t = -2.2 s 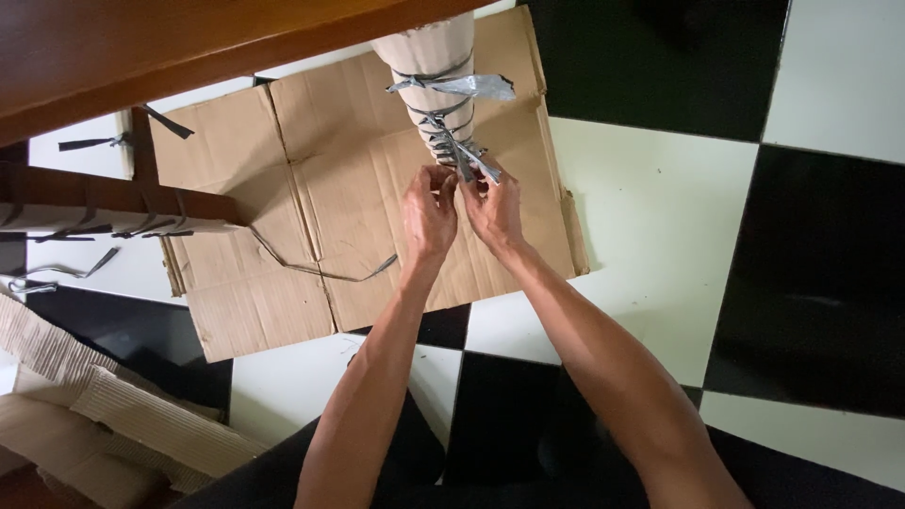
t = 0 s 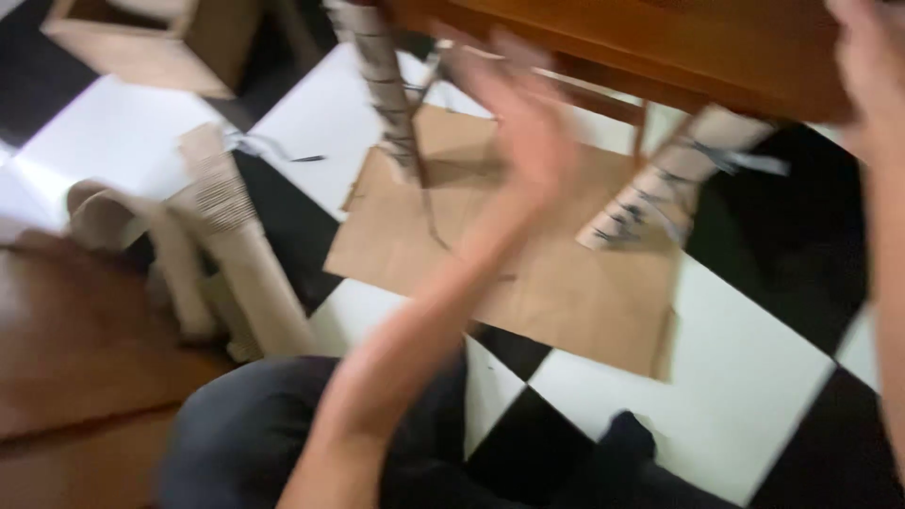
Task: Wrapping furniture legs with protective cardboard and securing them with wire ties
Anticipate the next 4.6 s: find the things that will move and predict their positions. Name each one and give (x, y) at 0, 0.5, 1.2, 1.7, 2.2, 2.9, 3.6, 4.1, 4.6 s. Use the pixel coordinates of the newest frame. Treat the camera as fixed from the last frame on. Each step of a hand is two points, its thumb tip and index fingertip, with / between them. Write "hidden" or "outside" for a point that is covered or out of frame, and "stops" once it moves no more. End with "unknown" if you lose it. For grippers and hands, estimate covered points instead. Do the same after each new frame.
narrow cardboard strip: hidden hidden (241, 348) (234, 314) (202, 314) (483, 230) (573, 300) (613, 329) (618, 329)
wide corrugated cardboard strip: (262, 290) (262, 290) (262, 290) (262, 290) (280, 305) (240, 301) (240, 301) (284, 273) (193, 220)
left hand: (526, 73)/(504, 49) (478, 244)/(482, 224) (336, 311)/(308, 300) (293, 334)/(271, 342) (294, 330)/(238, 341) (490, 288)/(492, 259) (340, 309)/(311, 303) (334, 323)/(327, 320) (213, 252)/(214, 251)

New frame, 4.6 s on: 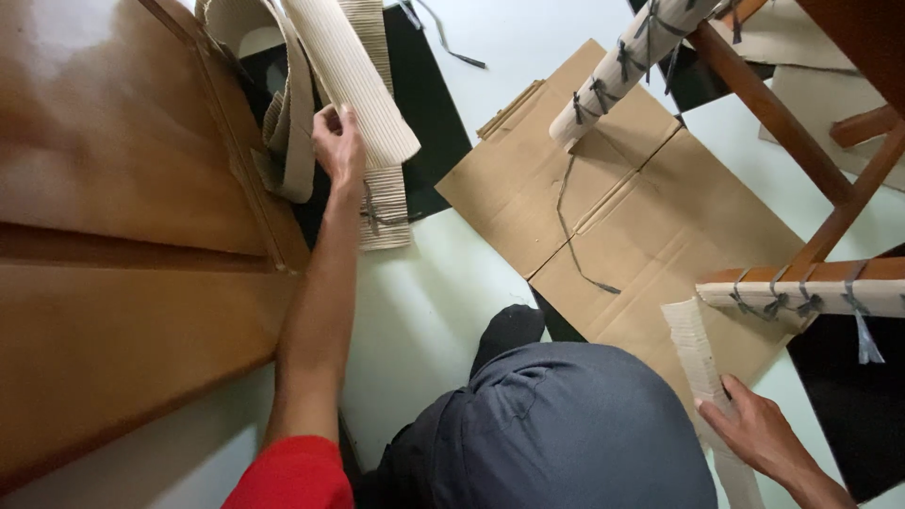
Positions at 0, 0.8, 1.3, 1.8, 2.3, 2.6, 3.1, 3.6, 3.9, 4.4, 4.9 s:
narrow cardboard strip: (711, 400) (714, 410) (713, 407) (716, 411) (715, 412) (720, 414) (729, 424) (763, 410) (769, 432) (712, 384) (744, 363)
gray plastic tie: (372, 213) (372, 213) (372, 213) (363, 184) (449, 154) (547, 159) (564, 209) (585, 228) (567, 224) (529, 91) (546, 2)
gray plastic tie: (568, 240) (568, 240) (568, 240) (568, 240) (568, 240) (568, 240) (568, 240) (576, 228) (563, 225) (474, 124) (462, 96)
left hand: (345, 115)/(341, 113) (353, 210)/(333, 201) (344, 208)/(332, 204) (345, 206)/(327, 194) (374, 180)/(370, 167) (524, 169)/(522, 156) (541, 206)/(541, 200) (546, 217)/(538, 203) (548, 215)/(542, 210) (465, 111)/(464, 107) (449, 68)/(452, 53)
right hand: (703, 407)/(718, 401) (699, 404)/(717, 406) (702, 408)/(719, 407) (702, 408)/(717, 408) (702, 408)/(714, 405) (703, 404)/(715, 403) (709, 417)/(718, 398) (742, 403)/(756, 386) (751, 421)/(763, 391) (697, 381)/(704, 371) (729, 367)/(745, 363)

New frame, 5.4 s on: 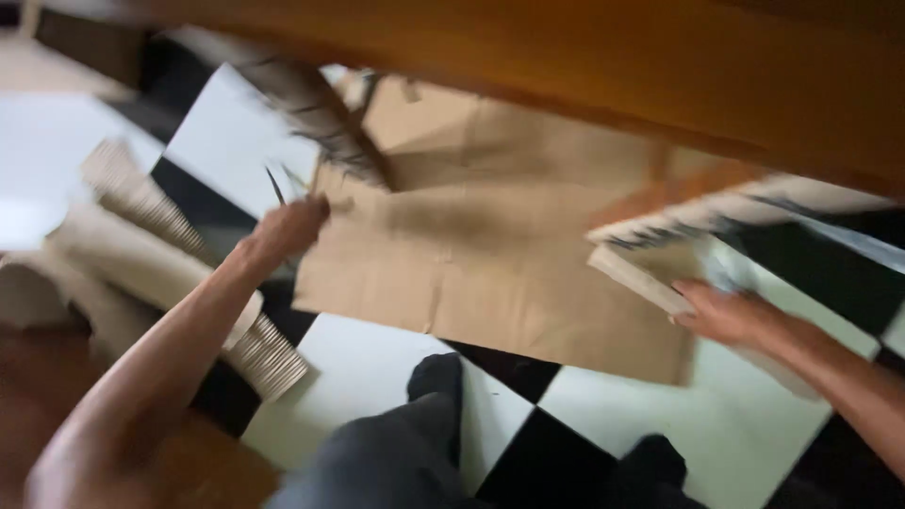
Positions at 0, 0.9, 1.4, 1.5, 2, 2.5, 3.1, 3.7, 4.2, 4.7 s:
narrow cardboard strip: (701, 318) (882, 214) (812, 141) (814, 126) (834, 48) outside outside (685, 21) (636, 71) (629, 76)
gray plastic tie: (300, 201) outside outside outside outside outside (865, 279) (700, 278) (758, 216) (628, 165)
gray plastic tie: (300, 205) outside hidden hidden outside outside outside (867, 231) (857, 175) (694, 133)
gray plastic tie: (287, 191) outside outside outside outside outside (887, 277) (717, 273) (764, 213) (633, 163)
left hand: (322, 217)/(326, 215) outside outside outside outside outside (896, 295)/(889, 319) (719, 233)/(648, 214) (763, 228)/(715, 202) (627, 170)/(610, 160)
right hand: (680, 320)/(684, 297) (870, 192)/(872, 178) (782, 116)/(778, 83) (782, 87)/(774, 51) (843, 47)/(805, 27) outside (660, 46)/(671, 48) (627, 88)/(633, 83) (636, 109)/(631, 90) (621, 83)/(626, 73)

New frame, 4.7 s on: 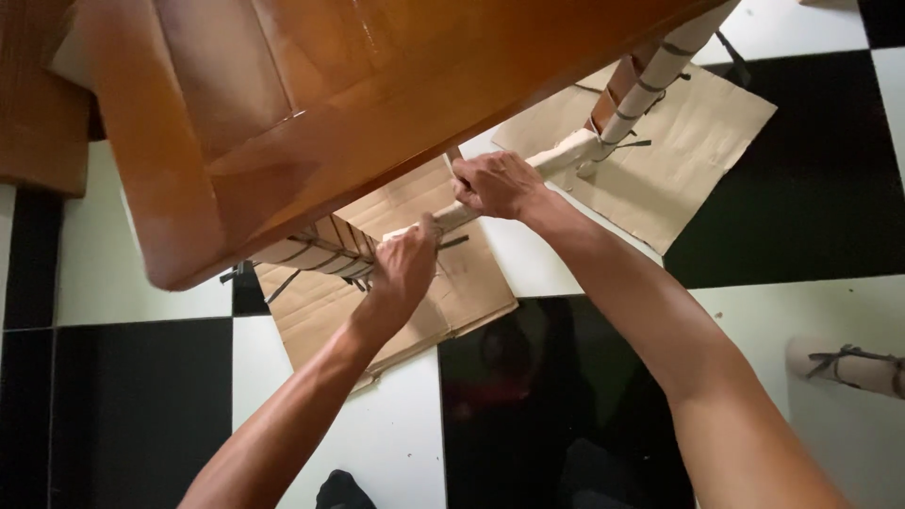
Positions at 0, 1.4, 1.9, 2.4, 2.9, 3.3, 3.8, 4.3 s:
gray plastic tie: (436, 247) (432, 273) (428, 291) (425, 311) (441, 237) (435, 227) (446, 232) (435, 219)
gray plastic tie: (436, 247) (434, 285) (454, 298) stops
gray plastic tie: (436, 247) (440, 282) hidden hidden hidden (502, 326) stops
left hand: (432, 250)/(427, 230) (458, 272)/(448, 281) (426, 300)/(403, 295) (443, 304)/(423, 332) (432, 204)/(432, 211) (435, 232)/(433, 222) (430, 236)/(430, 230) (439, 233)/(434, 221)
right hand: (457, 180)/(473, 181) (460, 290)/(453, 295) (485, 287)/(479, 274) (445, 319)/(435, 318) (489, 268)/(477, 268) (508, 258)/(504, 270) (457, 241)/(450, 251) (444, 233)/(446, 249)

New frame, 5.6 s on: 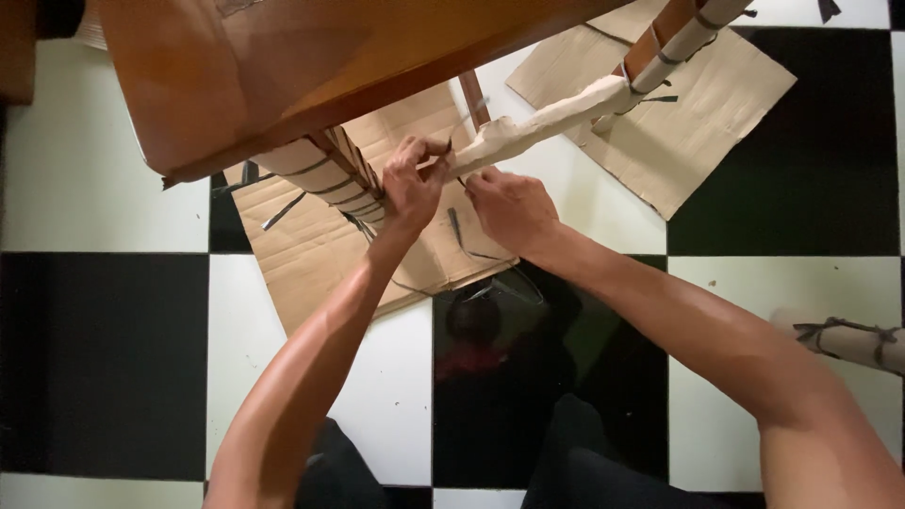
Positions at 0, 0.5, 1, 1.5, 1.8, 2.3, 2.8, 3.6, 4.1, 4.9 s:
gray plastic tie: (455, 163) (456, 154) (452, 164) (455, 152) (460, 154) (471, 146) (462, 162) (448, 157) (450, 163) (455, 149)
left hand: (449, 153)/(448, 149) (458, 155)/(454, 154) (462, 163)/(457, 161) (465, 162)/(461, 153) (461, 160)/(458, 148) (452, 156)/(448, 151) (455, 157)/(447, 159) (438, 142)/(437, 144) (427, 141)/(426, 145) (463, 147)/(460, 147)
right hand: (476, 190)/(474, 191) (466, 201)/(465, 199) (462, 158)/(470, 168) (458, 154)/(457, 158) (457, 163)/(460, 167) (468, 147)/(467, 167) (467, 165)/(474, 158) (460, 170)/(473, 172) (478, 186)/(482, 187) (451, 162)/(460, 171)

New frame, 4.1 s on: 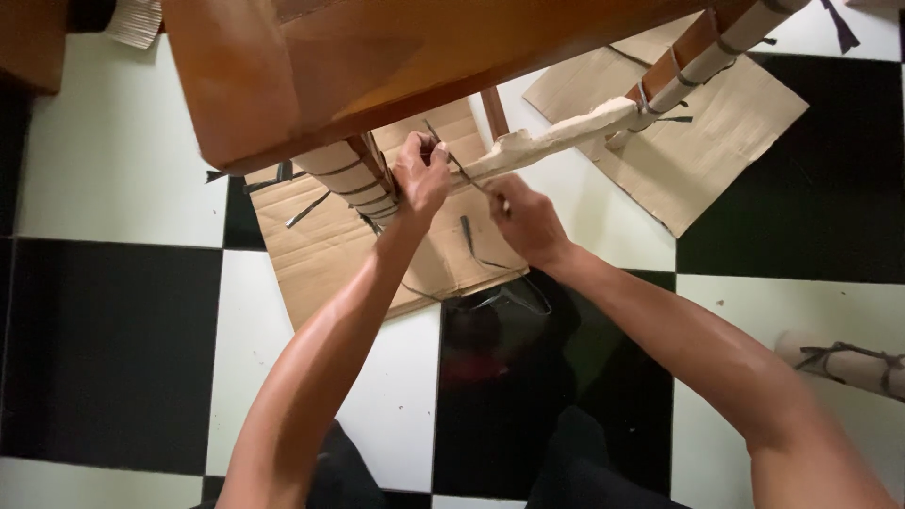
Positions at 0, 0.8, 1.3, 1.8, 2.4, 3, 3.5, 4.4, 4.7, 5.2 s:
left hand: (439, 148)/(438, 151) (476, 155)/(472, 155) (432, 135)/(432, 117) (437, 148)/(442, 128) (466, 172)/(468, 148) (467, 162)/(478, 157) (466, 163)/(474, 159) (456, 157)/(457, 160) (449, 159)/(465, 142) (450, 151)/(457, 135)
right hand: (488, 194)/(491, 194) (462, 169)/(471, 179) (472, 166)/(476, 185) (472, 174)/(483, 185) (479, 173)/(480, 168) (474, 163)/(482, 162) (479, 158)/(484, 164) (484, 183)/(487, 183) (513, 227)/(516, 216) (499, 247)/(498, 238)

